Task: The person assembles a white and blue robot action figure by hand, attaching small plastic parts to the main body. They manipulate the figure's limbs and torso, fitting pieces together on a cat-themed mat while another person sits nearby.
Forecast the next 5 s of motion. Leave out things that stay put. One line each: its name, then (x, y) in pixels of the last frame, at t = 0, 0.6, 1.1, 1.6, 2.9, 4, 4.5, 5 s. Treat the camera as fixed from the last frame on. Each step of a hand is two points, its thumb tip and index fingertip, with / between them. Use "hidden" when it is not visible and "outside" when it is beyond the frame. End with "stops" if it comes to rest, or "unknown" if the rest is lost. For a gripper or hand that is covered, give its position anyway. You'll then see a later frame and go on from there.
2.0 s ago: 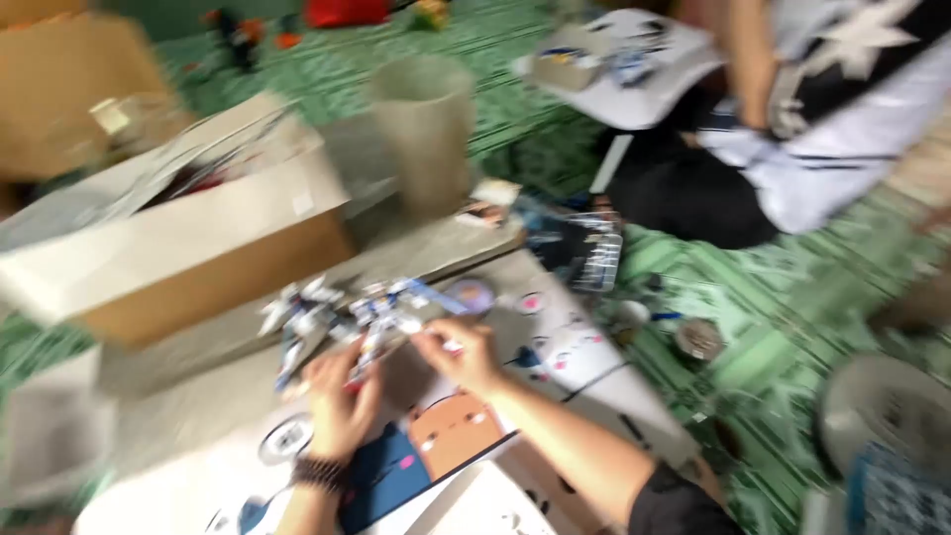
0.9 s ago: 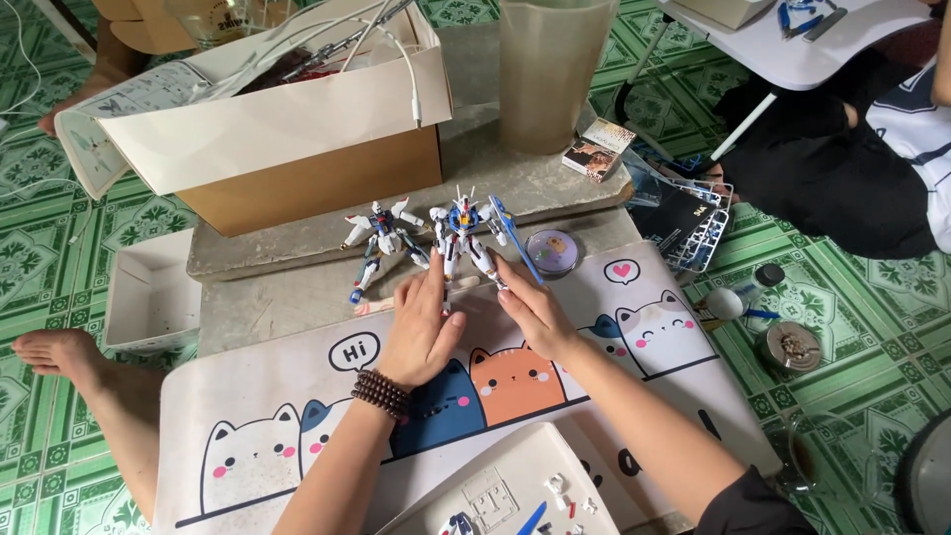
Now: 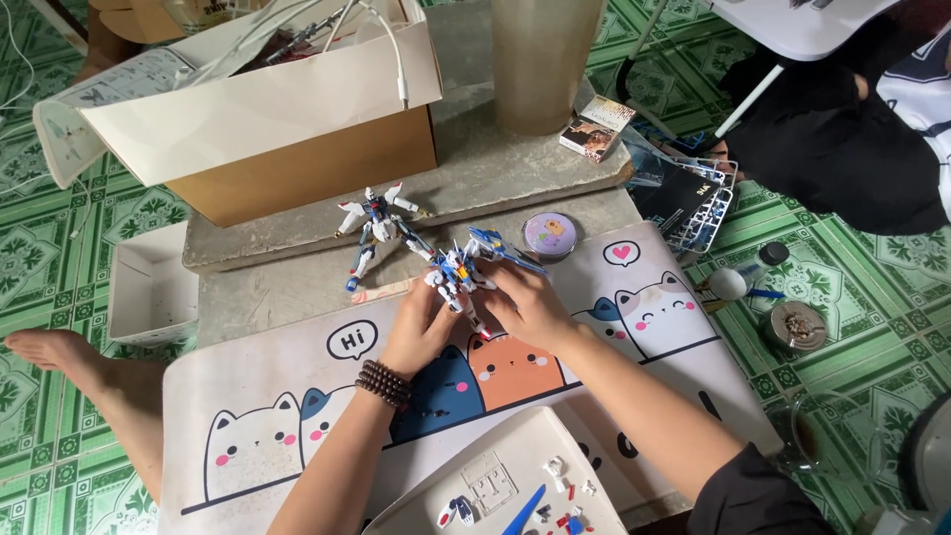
right hand: (484, 286)/(467, 267) (485, 289)/(469, 262) (479, 294)/(468, 261) (477, 292)/(468, 262) (471, 306)/(469, 272) (474, 302)/(475, 257) stops

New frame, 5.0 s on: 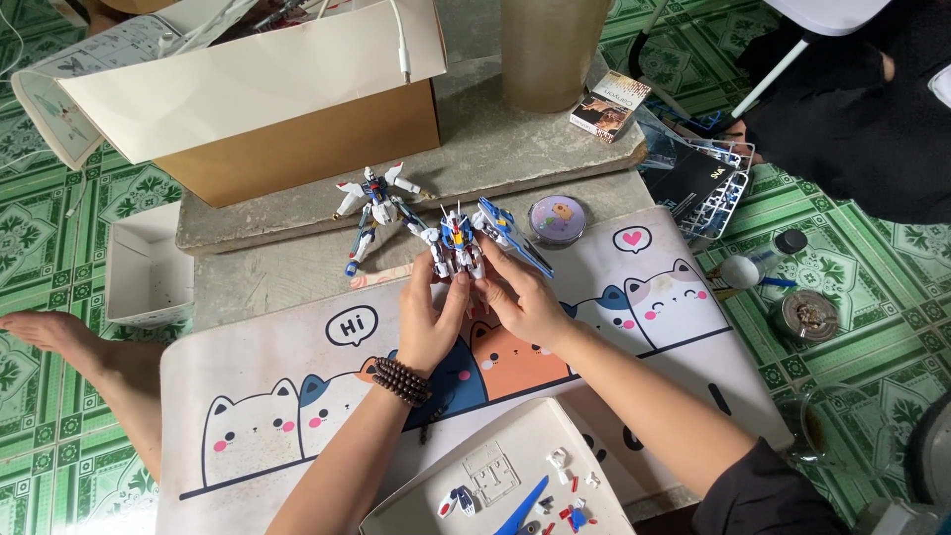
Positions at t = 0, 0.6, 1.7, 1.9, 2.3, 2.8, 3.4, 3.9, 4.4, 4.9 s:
left hand: (461, 274)/(454, 246) (453, 268)/(439, 258) (452, 268)/(438, 248) (454, 268)/(440, 251) (454, 275)/(445, 263) (457, 280)/(445, 281) (455, 272)/(443, 264) (459, 273)/(438, 267) (456, 274)/(444, 256) (456, 273)/(445, 251)

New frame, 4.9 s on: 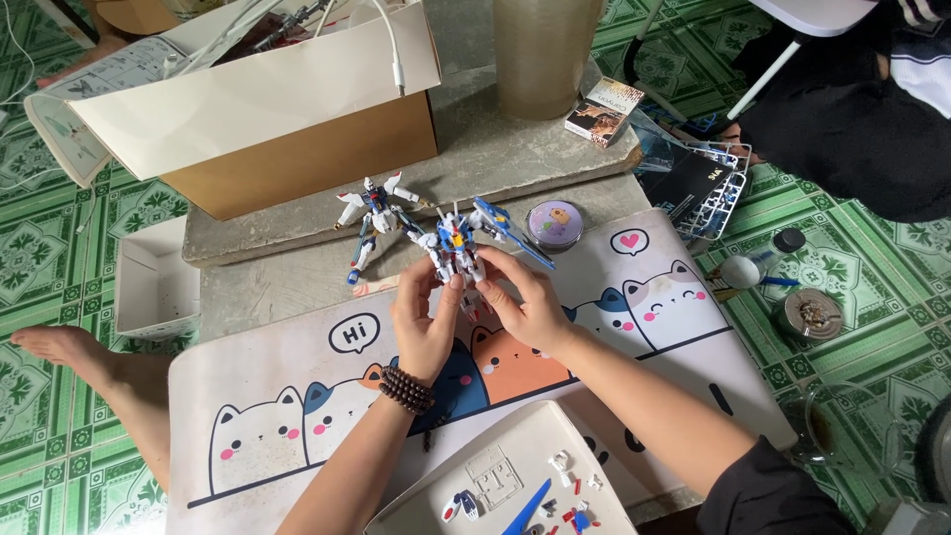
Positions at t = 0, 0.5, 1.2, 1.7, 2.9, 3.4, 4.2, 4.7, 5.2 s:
white and blue robot figure with blue shield: (456, 247) (463, 240) (473, 259) (471, 263) (520, 235) (508, 248) (512, 262) stops
small white robot arm: hidden hidden hidden hidden (457, 290) (461, 273) (485, 286) (484, 291) (487, 293)
left hand: (454, 279)/(443, 258) (457, 277)/(445, 252) (461, 273)/(466, 289) (461, 278)/(460, 272) (455, 279)/(469, 286) (462, 275)/(466, 254) (472, 288)/(486, 272) (478, 298)/(483, 284) (479, 302)/(482, 290)
right hand: (481, 283)/(477, 252) (482, 279)/(477, 245) (477, 284)/(485, 244) (476, 284)/(475, 248) (494, 256)/(511, 277) (502, 270)/(510, 247) (501, 289)/(489, 271) (501, 287)/(479, 274) (503, 291)/(483, 284)

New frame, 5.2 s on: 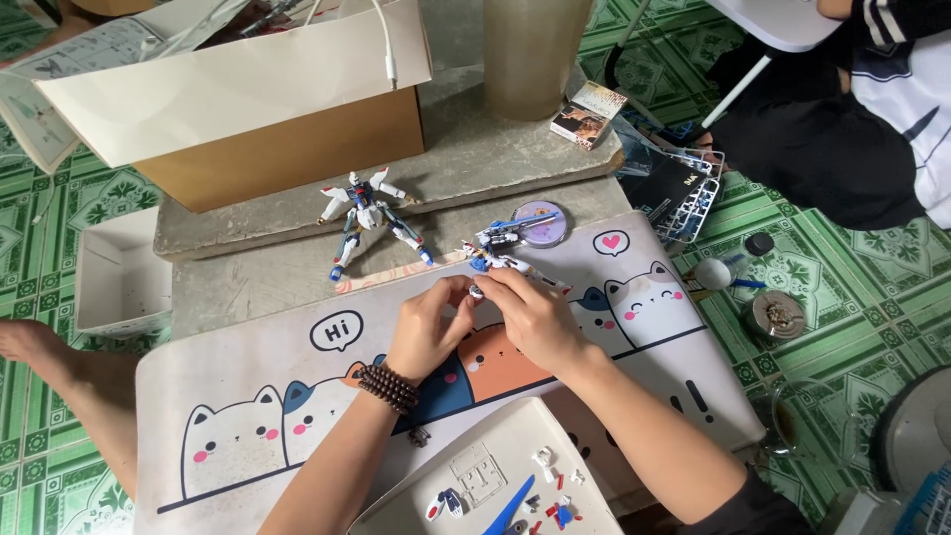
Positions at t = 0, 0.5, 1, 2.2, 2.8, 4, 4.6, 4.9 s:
small white robot arm: (477, 291) (470, 290) (475, 285) (472, 287) (480, 296) (477, 307) (518, 368) (518, 368)
left hand: (469, 300)/(471, 287) (461, 290)/(473, 287) (466, 290)/(476, 285) (474, 296)/(473, 275) (466, 288)/(469, 271) (466, 296)/(479, 276) (465, 294)/(479, 280) (443, 281)/(461, 271)
right hand: (493, 289)/(473, 282) (486, 288)/(472, 278) (496, 286)/(486, 275) (486, 294)/(479, 288) (481, 300)/(476, 280) (483, 298)/(483, 287) (482, 306)/(479, 292) (478, 307)/(475, 298)

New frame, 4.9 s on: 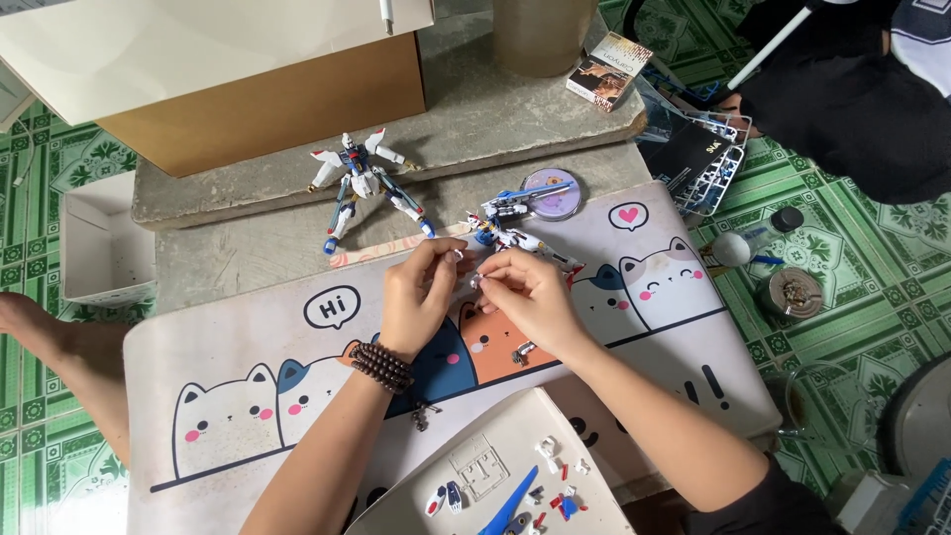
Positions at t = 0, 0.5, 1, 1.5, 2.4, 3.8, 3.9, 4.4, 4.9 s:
small white robot arm: (523, 352) (523, 352) (528, 334) (494, 286) (499, 286) (512, 305) (511, 305) (510, 302) (504, 309)
left hand: (445, 256)/(464, 245) (467, 279)/(479, 278) (490, 313)/(497, 305) (491, 298)/(491, 292) (490, 298)/(483, 296) (498, 305)/(516, 278) (497, 306)/(516, 276) (500, 299)/(503, 282) (489, 297)/(497, 290)
right hand: (482, 285)/(479, 275) (503, 293)/(488, 294) (538, 337)/(525, 333) (502, 291)/(493, 274) (501, 291)/(496, 267) (497, 317)/(504, 303) (496, 316)/(503, 303) (511, 302)/(506, 300) (514, 308)/(507, 307)

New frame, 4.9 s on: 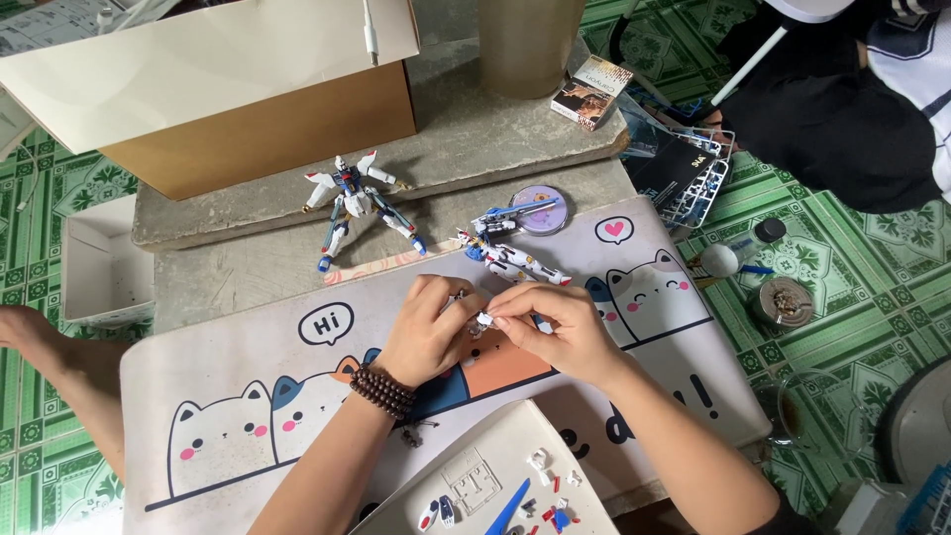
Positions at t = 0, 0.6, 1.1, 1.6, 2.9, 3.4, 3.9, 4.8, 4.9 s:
small white robot arm: (484, 320) (487, 314) (498, 295) (491, 298) (486, 296) (484, 296) (486, 293) (477, 301) (476, 299)
left hand: (477, 309)/(484, 302) (483, 309)/(486, 310) (478, 308)/(482, 278) (488, 307)/(483, 292) (487, 297)/(478, 288) (483, 298)/(478, 292) (481, 298)/(482, 279) (466, 302)/(472, 288) (467, 300)/(473, 287)
right hand: (501, 319)/(494, 319) (502, 312)/(498, 319) (509, 295)/(493, 286) (494, 303)/(481, 285) (498, 306)/(477, 287) (494, 307)/(473, 282) (494, 309)/(476, 280) (496, 310)/(470, 287) (493, 310)/(469, 288)

